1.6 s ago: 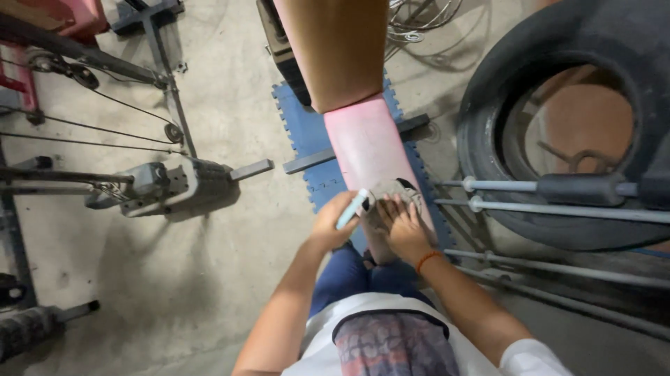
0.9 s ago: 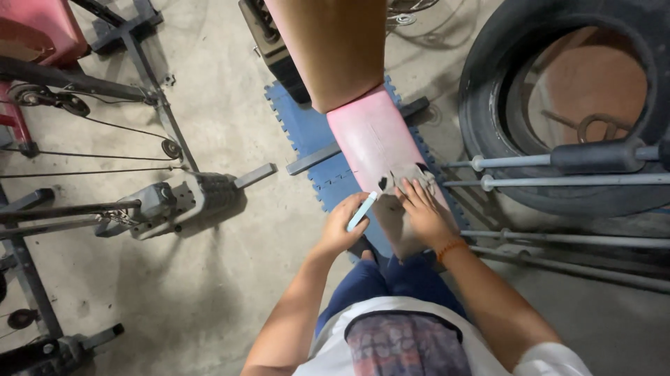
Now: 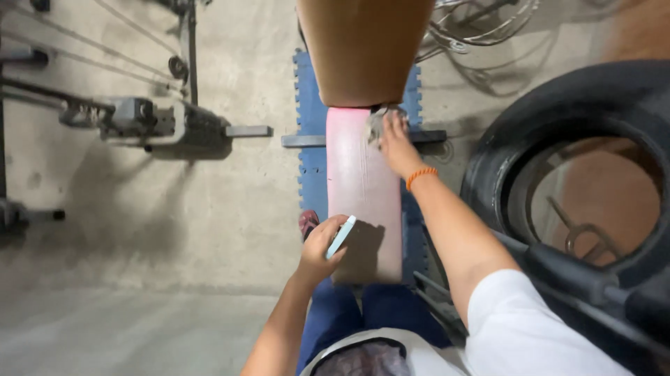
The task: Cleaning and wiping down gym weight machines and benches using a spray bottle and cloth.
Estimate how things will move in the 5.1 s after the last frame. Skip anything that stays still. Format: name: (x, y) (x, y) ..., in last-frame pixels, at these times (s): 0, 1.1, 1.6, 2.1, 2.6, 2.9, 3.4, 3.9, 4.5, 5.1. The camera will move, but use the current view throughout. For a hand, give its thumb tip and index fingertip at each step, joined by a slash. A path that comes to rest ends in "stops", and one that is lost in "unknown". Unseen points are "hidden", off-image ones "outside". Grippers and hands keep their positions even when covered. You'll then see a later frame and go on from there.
green spray bottle with light blue trigger head: (339, 239) (335, 254) (339, 248) (355, 245) (362, 233) (365, 235) (359, 241) (360, 234) (363, 248) (430, 258)
gray-beige cleaning cloth with black patches: (384, 123) (351, 124) (360, 242) (387, 114) (392, 211) (395, 137) (401, 173) (398, 207) (401, 200) (493, 228)
left hand: (345, 251)/(347, 223) (346, 253)/(337, 230) (351, 248)/(340, 225) (368, 245)/(362, 216) (374, 229)/(370, 207) (376, 229)/(374, 208) (374, 238)/(368, 209) (372, 237)/(367, 208) (373, 255)/(370, 218) (442, 273)/(442, 217)
right hand: (382, 142)/(384, 117) (347, 140)/(345, 137) (378, 257)/(365, 255) (387, 129)/(385, 106) (396, 237)/(388, 216) (390, 163)/(390, 139) (394, 175)/(402, 179) (405, 244)/(388, 230) (399, 223)/(387, 216) (523, 224)/(506, 213)

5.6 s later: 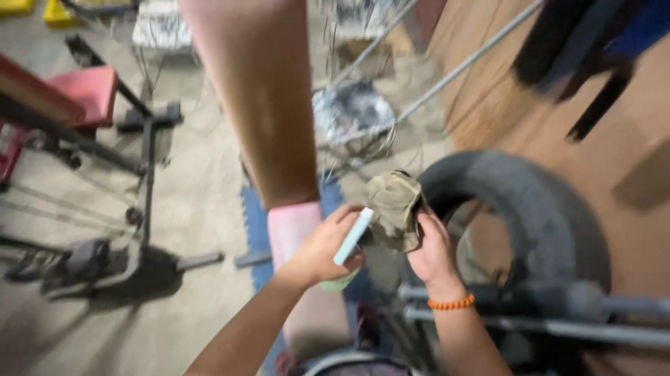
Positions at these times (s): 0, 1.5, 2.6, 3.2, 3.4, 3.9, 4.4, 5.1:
green spray bottle with light blue trigger head: (349, 249) (470, 77) (476, 84) (522, 31) (513, 2) (478, 24) (462, 25) (441, 19)
gray-beige cleaning cloth with black patches: (394, 209) hidden outside outside outside outside outside outside
left hand: (361, 255)/(368, 218) (500, 65)/(501, 16) (491, 83)/(511, 38) (545, 1)/outside outside outside outside outside

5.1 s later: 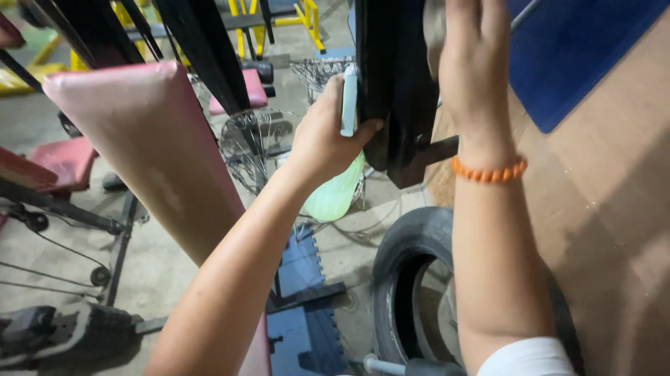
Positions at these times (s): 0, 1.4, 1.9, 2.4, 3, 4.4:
green spray bottle with light blue trigger head: (341, 157) (355, 259) (334, 258) (319, 245) (301, 197) (272, 255)
gray-beige cleaning cloth with black patches: (437, 37) (465, 233) (417, 152) outside hidden outside
left hand: (372, 127)/(350, 80) (368, 253)/(377, 205) (350, 251)/(362, 199) (340, 227)/(354, 161) (325, 166)/(340, 86) (295, 232)/(308, 177)
right hand: outside (474, 222)/(470, 225) (384, 186)/(398, 154) outside outside outside

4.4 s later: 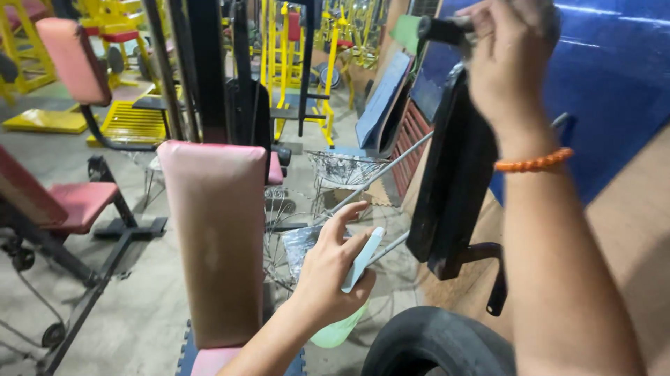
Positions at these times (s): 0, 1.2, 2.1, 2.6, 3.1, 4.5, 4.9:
green spray bottle with light blue trigger head: (350, 292) (415, 308) (421, 308) (411, 314) (419, 313) (429, 338) (429, 354)
gray-beige cleaning cloth with black patches: (513, 23) (507, 91) (488, 132) (478, 153) (489, 138) (470, 227) (497, 295)
left hand: (365, 275)/(378, 233) (429, 296)/(447, 250) (439, 299)/(448, 251) (429, 300)/(440, 254) (432, 305)/(448, 261) (436, 343)/(442, 297) (436, 362)/(442, 314)
right hand: (479, 5)/(470, 14) (516, 85)/(512, 80) unknown

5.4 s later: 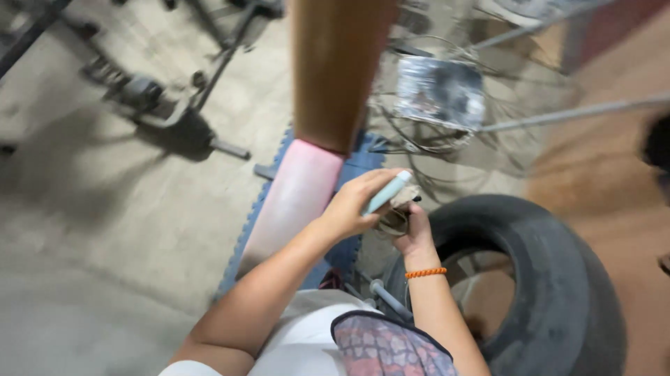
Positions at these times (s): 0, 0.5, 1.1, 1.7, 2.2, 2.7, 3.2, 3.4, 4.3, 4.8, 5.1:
green spray bottle with light blue trigger head: (385, 196) (296, 200) (289, 208) (307, 199) (299, 195) (293, 22) outside outside outside outside outside
gray-beige cleaning cloth with black patches: (401, 209) (317, 211) (311, 225) (330, 216) (327, 205) (380, 55) outside outside outside outside outside
left hand: (387, 205)/(404, 172) (300, 207)/(303, 180) (289, 219)/(306, 195) (315, 208)/(324, 181) (303, 203)/(314, 173) (312, 30)/outside outside outside outside outside outside
right hand: (402, 206)/(400, 203) (316, 209)/(313, 205) (314, 224)/(311, 218) (332, 217)/(330, 210) (336, 206)/(333, 199) (382, 49)/(395, 29) unknown

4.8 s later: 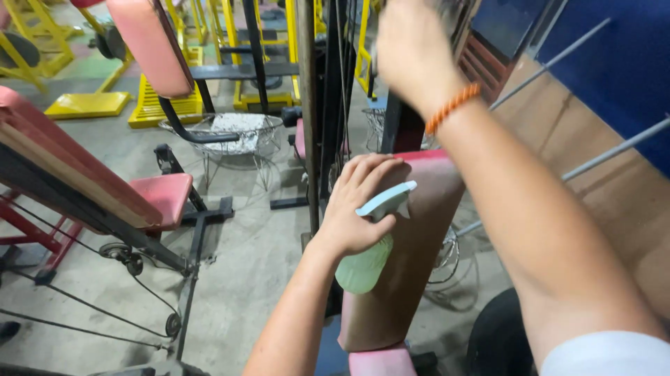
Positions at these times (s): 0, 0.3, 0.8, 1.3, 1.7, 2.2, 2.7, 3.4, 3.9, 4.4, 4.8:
green spray bottle with light blue trigger head: (372, 238) (366, 232) (372, 233) (365, 235) (369, 240) (369, 242) (340, 374) outside outside outside outside
gray-beige cleaning cloth with black patches: (381, 50) (391, 96) (390, 18) (398, 90) (398, 116) (438, 143) (374, 328) outside outside outside outside
left hand: (390, 216)/(400, 160) (387, 210)/(394, 162) (391, 211)/(396, 186) (387, 214)/(389, 189) (388, 217)/(392, 190) (389, 220)/(392, 196) (355, 350)/(350, 318) outside outside outside outside
right hand: (385, 35)/(393, 29) (373, 133)/(363, 122) (386, 27)/outside (375, 104)/(382, 96) (381, 146)/(396, 137) (422, 161)/(423, 140) (367, 341)/(357, 331) outside outside outside outside

